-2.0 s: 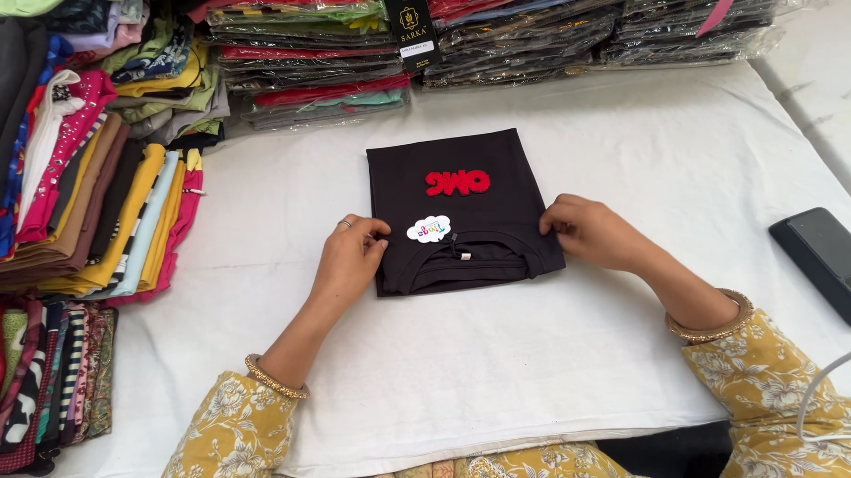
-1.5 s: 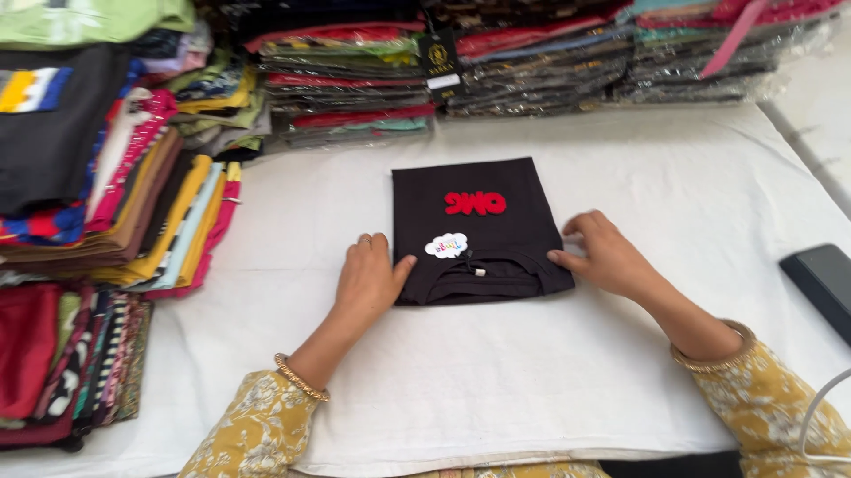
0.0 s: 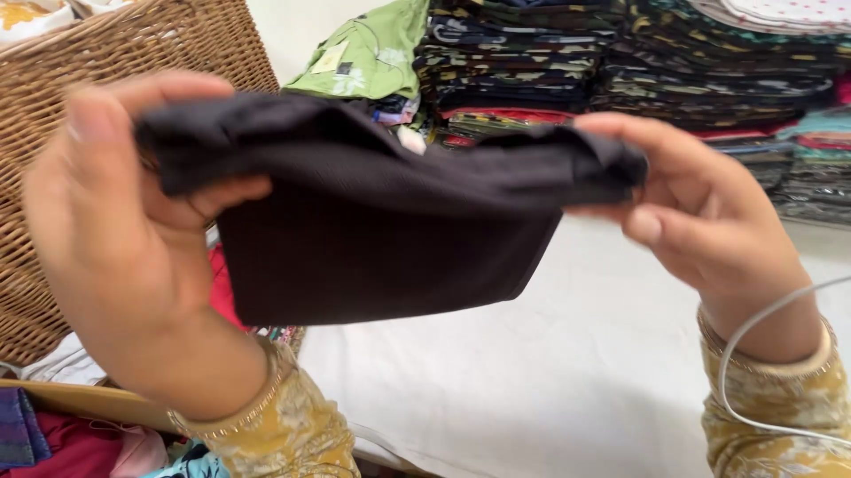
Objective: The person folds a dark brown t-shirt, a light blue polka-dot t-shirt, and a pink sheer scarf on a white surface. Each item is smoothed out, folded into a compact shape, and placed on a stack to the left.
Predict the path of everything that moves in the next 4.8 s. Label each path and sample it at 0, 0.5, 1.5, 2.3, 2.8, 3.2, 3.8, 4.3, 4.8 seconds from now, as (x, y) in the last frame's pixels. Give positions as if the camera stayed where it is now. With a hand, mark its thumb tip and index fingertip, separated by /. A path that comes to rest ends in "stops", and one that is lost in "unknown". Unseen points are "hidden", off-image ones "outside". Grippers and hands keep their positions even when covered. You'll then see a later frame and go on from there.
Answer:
dark brown t-shirt with red OMG lettering: (388, 212) (255, 27) (291, 126) (297, 136) stops
light blue polka-dot shirt: hidden hidden hidden hidden hidden hidden (643, 280) (604, 258) (483, 225)
left hand: (113, 112)/(220, 111) outside/(123, 10) (322, 136)/(302, 116) unknown
right hand: (618, 216)/(576, 131) (350, 105)/(321, 46) (437, 280)/(399, 254) (600, 335)/(586, 300) (573, 386)/(538, 355) (568, 381)/(538, 350) (569, 378)/(540, 346) (579, 335)/(565, 305) (782, 228)/(776, 216)

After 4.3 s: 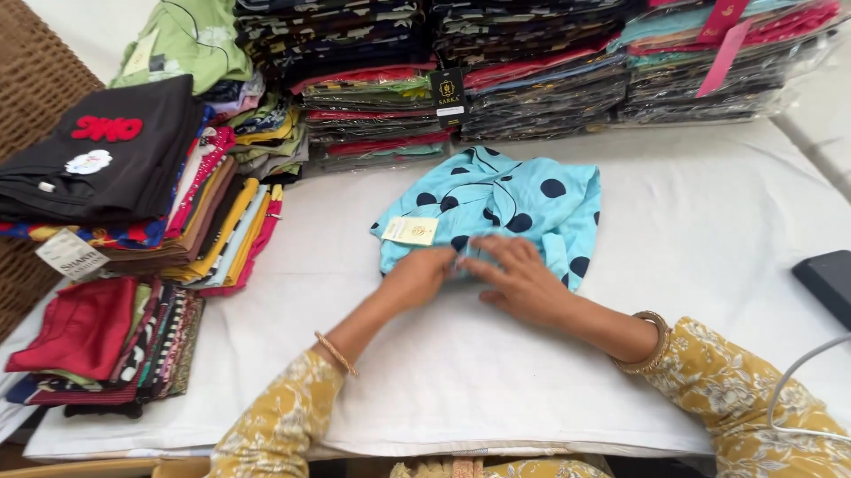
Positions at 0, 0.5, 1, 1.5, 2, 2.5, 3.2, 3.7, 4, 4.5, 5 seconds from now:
light blue polka-dot shirt: (499, 212) (355, 209) (442, 234) (480, 225) (480, 225) (456, 235) (475, 293) (499, 282) (483, 268) (478, 258) (467, 266)
left hand: (449, 282)/(452, 246) (127, 118)/(158, 130) (164, 108)/(161, 110) (308, 224)/(297, 227) (376, 352)/(375, 298) (224, 320)/(228, 306) (346, 293)/(341, 249) (374, 153)/(369, 143) (430, 199)/(411, 150) (346, 245)/(338, 219) (314, 377)/(302, 353)
right hand: (483, 297)/(462, 271) (649, 149)/(642, 138) unknown

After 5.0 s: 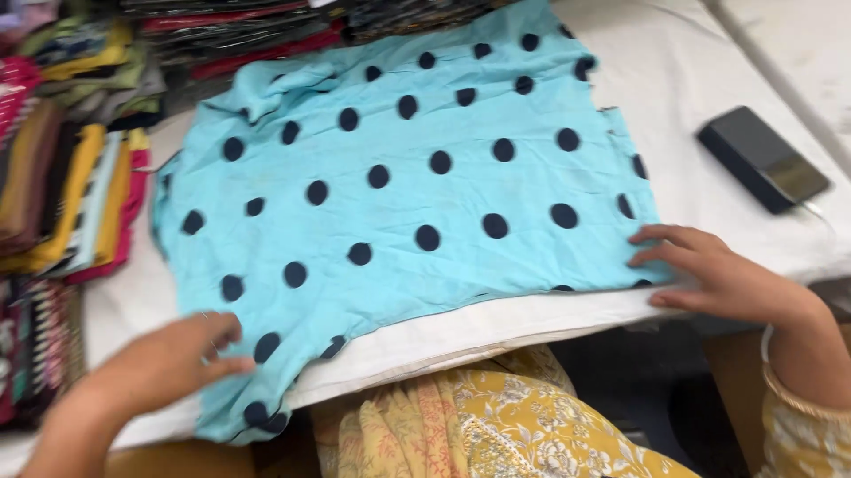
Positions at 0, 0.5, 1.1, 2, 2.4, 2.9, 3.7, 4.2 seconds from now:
light blue polka-dot shirt: (399, 193) (415, 194) (420, 160) (401, 155) (397, 155) (407, 162) (401, 164) (402, 155)
left hand: (248, 345)/(230, 322) (234, 410)/(229, 393) (197, 231)/(210, 221) (217, 299)/(202, 302) (225, 299)/(201, 295) (214, 282)/(191, 263) (260, 274)/(240, 226) (160, 238)/(166, 224)
right hand: (652, 309)/(628, 269) (664, 262)/(656, 250) (644, 146)/(631, 138) (633, 196)/(608, 146) (626, 195)/(604, 144) (623, 184)/(613, 156) (553, 168)/(543, 132) (481, 148)/(474, 119)

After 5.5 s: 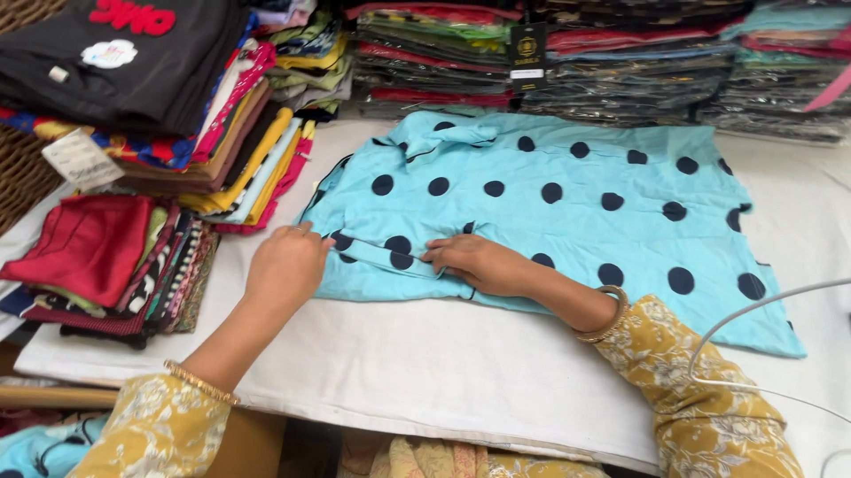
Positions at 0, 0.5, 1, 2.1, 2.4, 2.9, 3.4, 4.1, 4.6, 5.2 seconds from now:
light blue polka-dot shirt: (539, 223) (524, 219) (529, 223) (517, 228) (511, 229) (510, 227) (536, 239) (522, 237) stops
left hand: (346, 262)/(324, 250) (430, 243)/(430, 212) (478, 212)/(462, 203) (422, 146)/(410, 132) (400, 121)/(393, 105) (411, 138)/(404, 123) (355, 163)/(354, 155) (344, 146)/(346, 128) (355, 159)/(359, 139) (371, 151)/(376, 134)
right hand: (446, 273)/(436, 270) (535, 282)/(531, 239) (636, 205)/(648, 176) (687, 142)/(716, 132) (693, 135)/(709, 124) (673, 152)/(681, 136) (710, 237)/(709, 201) (695, 234)/(681, 212) (723, 217)/(711, 205) (712, 198)/(723, 186)

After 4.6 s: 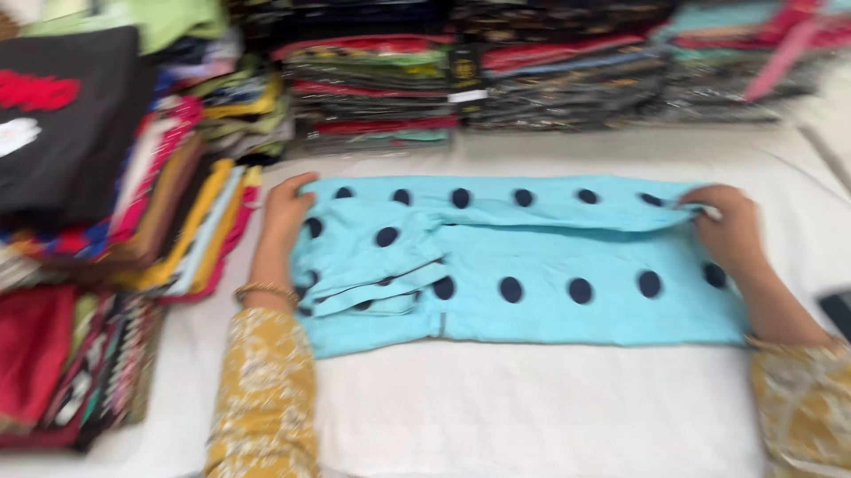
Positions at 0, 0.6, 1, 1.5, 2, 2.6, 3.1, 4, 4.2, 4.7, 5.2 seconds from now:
light blue polka-dot shirt: (505, 262) (506, 262) (508, 258) (500, 255) (497, 243) (499, 241) (507, 230) (493, 250) (502, 248) (529, 246) (531, 237)
left hand: (317, 198)/(318, 177) (332, 189)/(335, 171) (338, 189)/(337, 169) (324, 195)/(314, 175) (320, 180)/(310, 157) (315, 167)/(308, 154) (287, 163)/(289, 144) (232, 143)/(223, 98) (251, 137)/(243, 97) (397, 208)/(404, 191) (387, 196)/(397, 203)
right hand: (701, 211)/(687, 201) (686, 191)/(695, 177) (712, 178)/(716, 164) (630, 199)/(633, 170) (638, 191)/(644, 164) (640, 191)/(648, 165) (645, 180)/(649, 155) (392, 252)/(386, 241) (392, 289)/(383, 276) (394, 280)/(389, 269) (544, 221)/(540, 189)

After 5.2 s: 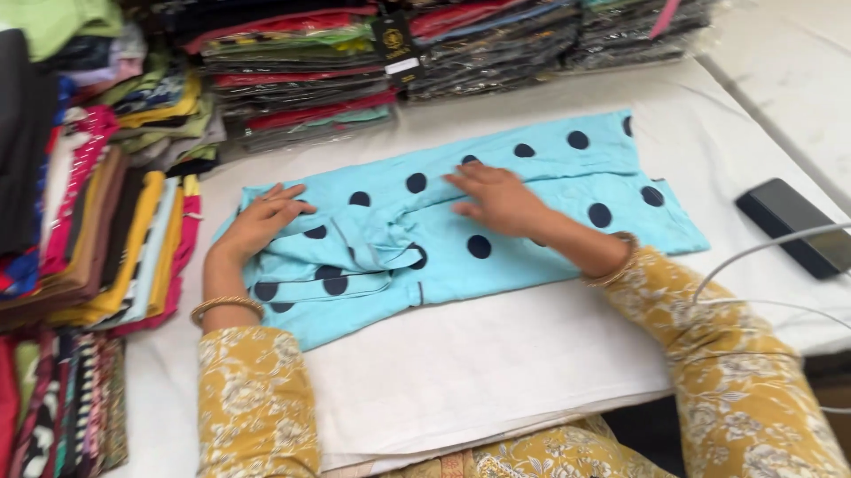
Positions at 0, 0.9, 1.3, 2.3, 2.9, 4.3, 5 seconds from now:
light blue polka-dot shirt: (452, 223) (429, 245) (428, 233) (409, 249) stops
left hand: (300, 206)/(315, 212) (644, 284)/(641, 248) (639, 230)/(632, 219) (589, 283)/(602, 261) (583, 269)/(600, 246) (588, 270)/(594, 261) (580, 247)/(565, 224)
right hand: (461, 205)/(452, 176) (596, 146)/(612, 130) (602, 135)/(609, 115) (581, 159)/(588, 129) (562, 138)/(559, 154) (616, 219)/(605, 197) (579, 173)/(571, 166)

